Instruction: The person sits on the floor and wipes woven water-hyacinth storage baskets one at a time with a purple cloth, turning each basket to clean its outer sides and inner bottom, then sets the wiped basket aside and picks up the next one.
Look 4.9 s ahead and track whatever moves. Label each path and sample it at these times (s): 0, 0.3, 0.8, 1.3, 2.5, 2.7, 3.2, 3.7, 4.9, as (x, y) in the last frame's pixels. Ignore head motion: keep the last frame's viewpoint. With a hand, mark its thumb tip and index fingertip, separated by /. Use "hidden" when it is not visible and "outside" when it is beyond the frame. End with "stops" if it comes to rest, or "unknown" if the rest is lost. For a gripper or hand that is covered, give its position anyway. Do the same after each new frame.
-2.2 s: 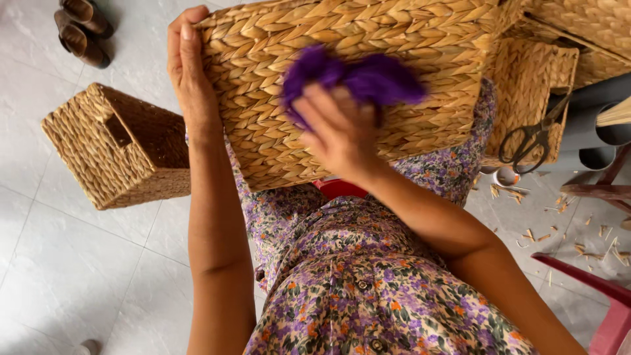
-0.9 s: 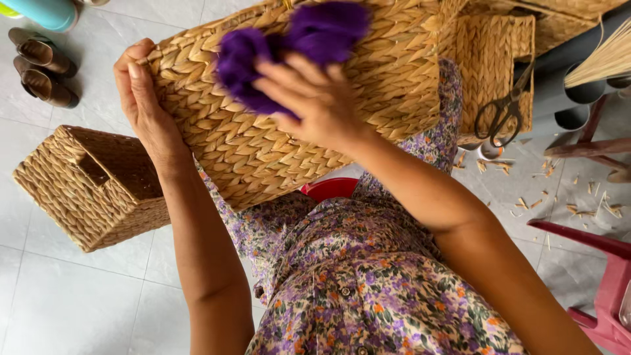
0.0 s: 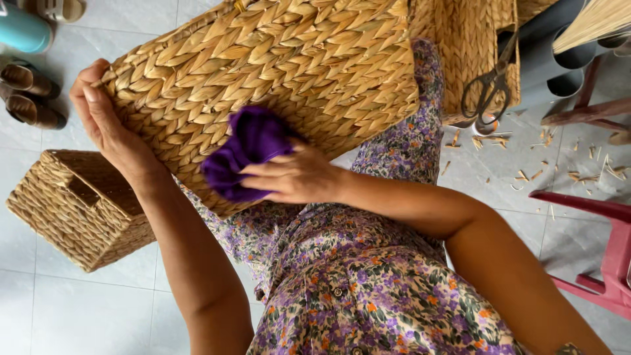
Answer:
rectangular woven water-hyacinth basket: (271, 91) (264, 94) (265, 86) (266, 97) (278, 97) (301, 82) (311, 71) (296, 82) (282, 68)
purple cloth: (246, 153) (394, 73) (243, 159) (385, 67) outside outside (485, 72) (485, 55) (313, 93)
left hand: (85, 92)/(101, 70) (86, 93)/(101, 73) (80, 98)/(93, 76) (89, 101)/(100, 80) (127, 176)/(140, 156) (126, 222)/(140, 191) (79, 123)/(135, 87) (116, 140)/(84, 116) (191, 147)/(190, 143)
right hand: (261, 193)/(244, 184) (355, 120)/(358, 98) (252, 216)/(229, 203) (362, 102)/(367, 75) outside outside outside (508, 25)/outside (320, 91)/(312, 67)

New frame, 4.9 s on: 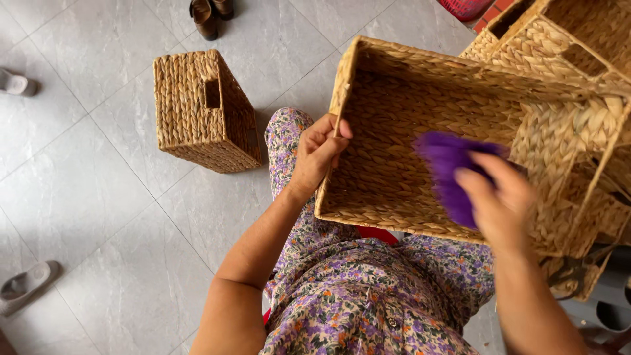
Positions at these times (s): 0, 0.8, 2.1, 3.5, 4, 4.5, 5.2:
rectangular woven water-hyacinth basket: (463, 143) (457, 157) (455, 160) (461, 157) (465, 150) stops
purple cloth: (456, 173) (445, 111) (424, 128) (380, 175) (413, 167) (431, 148) (380, 105)
left hand: (344, 139)/(347, 136) (332, 155)/(333, 151) (330, 158)/(331, 152) (324, 156)/(325, 152) (334, 154)/(337, 148) (336, 152)/(339, 144) (334, 157)/(335, 153)
right hand: (465, 176)/(470, 156) (455, 140)/(454, 110) (408, 161)/(420, 133) (393, 200)/(376, 181) (411, 192)/(409, 173) (444, 152)/(440, 135) (362, 139)/(351, 109)

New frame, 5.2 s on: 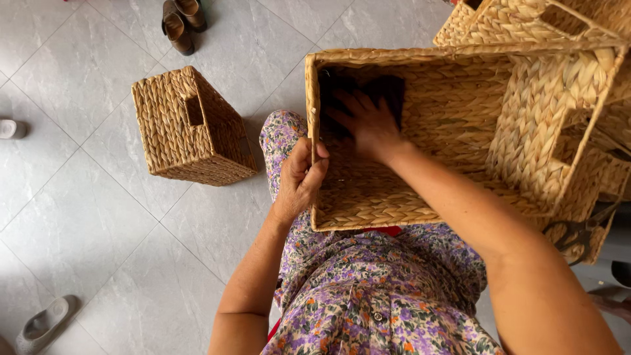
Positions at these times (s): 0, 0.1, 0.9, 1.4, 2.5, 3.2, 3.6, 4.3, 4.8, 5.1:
rectangular woven water-hyacinth basket: (452, 136) (455, 137) (451, 138) (446, 137) (441, 144) stops
purple cloth: (363, 101) (386, 91) (347, 159) (427, 179) (338, 205) (421, 183) (378, 185) (340, 177) (459, 180) (324, 198)
right hand: (351, 137)/(335, 109) (390, 129)/(373, 100) (354, 163)/(341, 147) (415, 174)/(412, 171) (326, 200)/(324, 187) (420, 188)/(416, 178) (380, 190)/(377, 187) (338, 193)/(330, 179) (443, 186)/(445, 184) (323, 195)/(326, 190)

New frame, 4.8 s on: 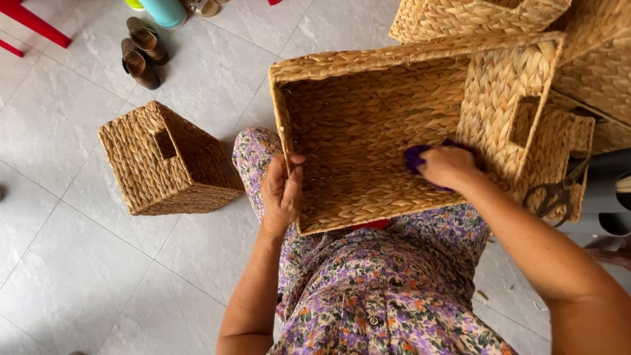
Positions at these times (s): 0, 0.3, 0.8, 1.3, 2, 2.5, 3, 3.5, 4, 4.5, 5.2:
rectangular woven water-hyacinth basket: (409, 133) (405, 132) (414, 130) (419, 123) (418, 126) (420, 124) (383, 100) (387, 106) (390, 110) stops
purple cloth: (434, 161) (306, 204) (435, 167) (334, 196) (323, 205) (443, 162) (405, 145) (397, 158) (385, 162) (404, 162) (396, 168)
left hand: (296, 168)/(300, 162) (292, 168)/(295, 161) (301, 167)/(304, 161) (301, 165)/(303, 157) (299, 164)/(300, 155) (309, 158)/(300, 130) (329, 55)/(331, 39) unknown
right hand: (419, 170)/(422, 168) (304, 202)/(306, 196) (428, 164)/(433, 165) (328, 197)/(327, 186) (316, 207)/(322, 199) (440, 161)/(449, 156) (407, 160)/(411, 145) (392, 176)/(397, 165) (367, 180)/(370, 174) (401, 169)/(406, 161) (390, 173)/(393, 163)

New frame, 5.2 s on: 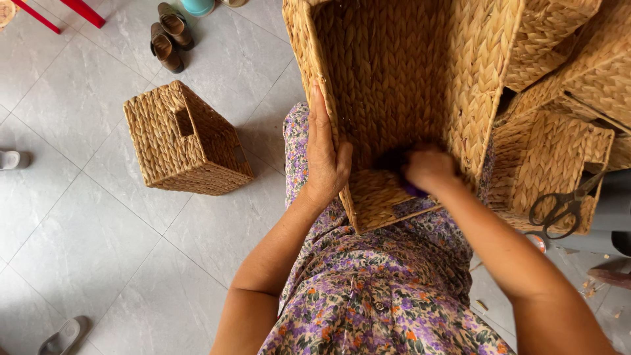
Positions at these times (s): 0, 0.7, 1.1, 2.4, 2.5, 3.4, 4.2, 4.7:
rectangular woven water-hyacinth basket: (402, 103) (409, 101) (410, 98) (412, 96) (413, 95) (423, 83) (436, 122) (439, 128)
purple cloth: (404, 168) (411, 165) (379, 184) (404, 170) (384, 174) (411, 163) (395, 154) (378, 164)
left hand: (337, 143)/(316, 87) (341, 140)/(321, 85) (342, 137)/(323, 81) (342, 135)/(322, 77) (341, 134)/(322, 76) (352, 160)/(344, 112) (391, 94)/(454, 62) (295, 137)/(276, 99)
right hand: (397, 171)/(402, 162) (403, 167)/(409, 159) (367, 182)/(371, 175) (397, 168)/(409, 171) (375, 177)/(385, 177) (414, 162)/(419, 149) (402, 155)/(409, 141) (377, 169)/(379, 159)

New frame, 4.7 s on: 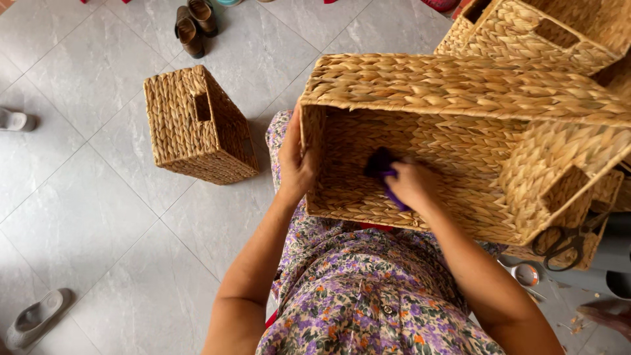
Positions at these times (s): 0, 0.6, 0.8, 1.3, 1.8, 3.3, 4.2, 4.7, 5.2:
rectangular woven water-hyacinth basket: (456, 146) (449, 149) (450, 146) (439, 145) (445, 146) (442, 147) (437, 148) (438, 151) (443, 146)
purple cloth: (386, 175) (437, 185) (432, 187) (362, 187) (392, 186) (454, 186) (463, 163) (508, 130) (451, 171)
left hand: (313, 136)/(302, 97) (309, 152)/(298, 118) (309, 145)/(300, 111) (311, 137)/(299, 101) (308, 141)/(299, 104) (314, 134)/(303, 97) (315, 129)/(306, 89) (315, 132)/(308, 94) (316, 131)/(304, 95)
right hand: (385, 180)/(388, 170) (434, 187)/(438, 175) (435, 192)/(437, 182) (366, 193)/(365, 183) (384, 184)/(389, 181) (454, 190)/(456, 178) (472, 183)/(475, 180) (493, 145)/(499, 132) (445, 179)/(448, 166)

